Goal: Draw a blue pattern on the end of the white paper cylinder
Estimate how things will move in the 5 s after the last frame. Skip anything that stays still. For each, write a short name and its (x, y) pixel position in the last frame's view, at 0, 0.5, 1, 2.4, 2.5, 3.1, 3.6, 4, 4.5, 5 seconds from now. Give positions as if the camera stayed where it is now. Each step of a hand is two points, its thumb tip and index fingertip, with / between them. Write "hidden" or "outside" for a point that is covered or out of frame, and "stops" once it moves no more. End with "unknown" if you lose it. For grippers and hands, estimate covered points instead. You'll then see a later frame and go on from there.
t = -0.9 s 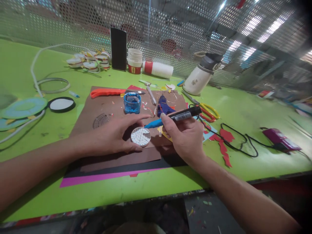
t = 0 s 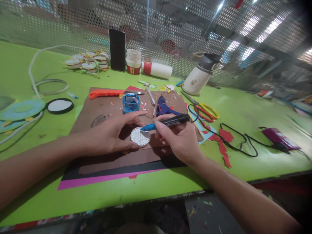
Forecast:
left hand: (142, 146)/(152, 115) (141, 147)/(151, 114) (142, 148)/(152, 114) (142, 147)/(150, 116) (142, 148)/(150, 117) (141, 148)/(150, 117) (143, 149)/(149, 117) (143, 149)/(149, 119) (144, 149)/(151, 121) (144, 149)/(151, 122)
right hand: (146, 124)/(153, 124) (147, 126)/(153, 124) (148, 121)/(154, 126) (151, 120)/(155, 128) (150, 121)/(154, 129) (146, 124)/(150, 130) (143, 120)/(155, 134) (149, 115)/(157, 130) (144, 121)/(152, 134) (147, 122)/(152, 133)

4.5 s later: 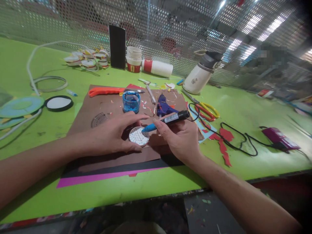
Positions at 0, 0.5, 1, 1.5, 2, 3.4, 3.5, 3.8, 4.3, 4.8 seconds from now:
black marker with blue tip: (165, 121) (164, 120) (163, 120) (171, 118) (170, 118) (139, 92) (139, 94) (147, 88) (174, 103) (173, 114)
left hand: (144, 148)/(151, 119) (144, 147)/(151, 121) (144, 147)/(149, 121) (145, 147)/(144, 128) (134, 141)/(147, 113) (139, 147)/(146, 132) (138, 147)/(146, 132) (138, 147)/(147, 130) (140, 146)/(146, 128) (136, 149)/(145, 126)
right hand: (144, 120)/(153, 132) (147, 120)/(152, 131) (146, 118)/(155, 132) (151, 108)/(161, 124) (151, 110)/(159, 118) (127, 98)/(132, 100) (124, 101)/(132, 100) (133, 87)/(138, 93) (163, 93)/(172, 110) (158, 104)/(165, 120)

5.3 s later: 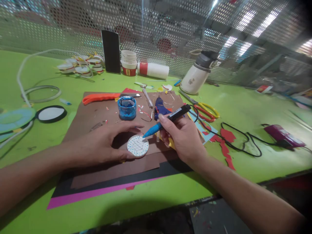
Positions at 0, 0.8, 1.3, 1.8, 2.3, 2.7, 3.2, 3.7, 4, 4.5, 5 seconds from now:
black marker with blue tip: (167, 122) (162, 129) (160, 130) (159, 140) (176, 127) (165, 129) (164, 130) (162, 129) (161, 132) (158, 133) (158, 134)
left hand: (135, 156)/(142, 131) (140, 158)/(146, 126) (139, 157)/(147, 127) (141, 158)/(148, 127) (140, 157)/(147, 127) (142, 158)/(147, 131) (138, 154)/(147, 125) (139, 155)/(146, 123) (139, 155)/(147, 124) (139, 153)/(150, 127) (140, 155)/(150, 128)
right hand: (146, 112)/(161, 130) (134, 132)/(150, 131) (130, 137)/(149, 132) (139, 143)/(141, 144) (150, 126)/(154, 128) (142, 128)/(152, 135) (142, 134)/(150, 132) (137, 129)/(151, 132) (135, 134)/(149, 134) (135, 138)/(145, 136) (139, 139)/(144, 139)

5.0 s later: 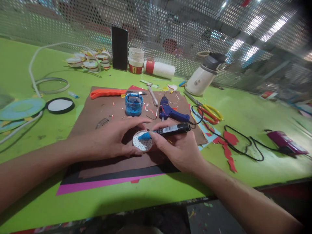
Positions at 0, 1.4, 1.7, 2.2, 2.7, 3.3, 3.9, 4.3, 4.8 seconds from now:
left hand: (144, 151)/(154, 126) (144, 151)/(148, 134) (146, 152)/(148, 135) (147, 152)/(147, 136) (145, 151)/(148, 134) (139, 148)/(154, 118) stops
right hand: (145, 135)/(150, 135) (138, 133)/(154, 130) (144, 134)/(154, 130) (136, 134)/(153, 131) (146, 132)/(151, 132) (148, 130)/(154, 130) (147, 131)/(156, 130) (145, 133)/(155, 131) (144, 130)/(155, 130)

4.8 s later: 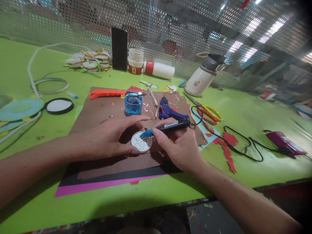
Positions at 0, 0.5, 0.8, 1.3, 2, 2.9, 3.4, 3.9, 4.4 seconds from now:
black marker with blue tip: (164, 129) (176, 123) (170, 127) (170, 127) (167, 128) (177, 123) (173, 126) (171, 126) (167, 127)
left hand: (140, 152)/(152, 119) (143, 153)/(151, 121) (142, 152)/(151, 120) (141, 153)/(150, 120) (141, 151)/(150, 120) (142, 150)/(151, 122) (144, 153)/(151, 126) (143, 151)/(152, 123) (145, 151)/(151, 123)
right hand: (144, 131)/(155, 131) (152, 122)/(160, 128) (150, 126)/(157, 131) (151, 126)/(155, 130) (148, 128)/(154, 131) (154, 120)/(160, 128) (149, 122)/(158, 132) (147, 123)/(158, 130) (148, 127)/(152, 131)

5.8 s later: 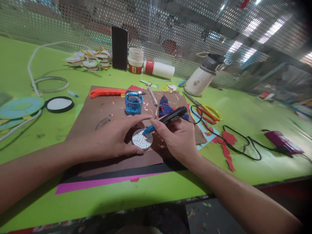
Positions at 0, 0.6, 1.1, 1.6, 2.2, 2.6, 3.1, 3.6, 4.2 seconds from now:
black marker with blue tip: (164, 121) (173, 119) (171, 123) (170, 122) (168, 125) (164, 125) (174, 122) (169, 123) (168, 124)
right hand: (140, 119)/(150, 130) (151, 110)/(161, 127) (150, 119)/(157, 125) (148, 120)/(157, 126) (146, 126)/(152, 128) (141, 128)/(143, 132) (152, 116)/(159, 129) (144, 120)/(153, 130) (148, 123)/(150, 130)

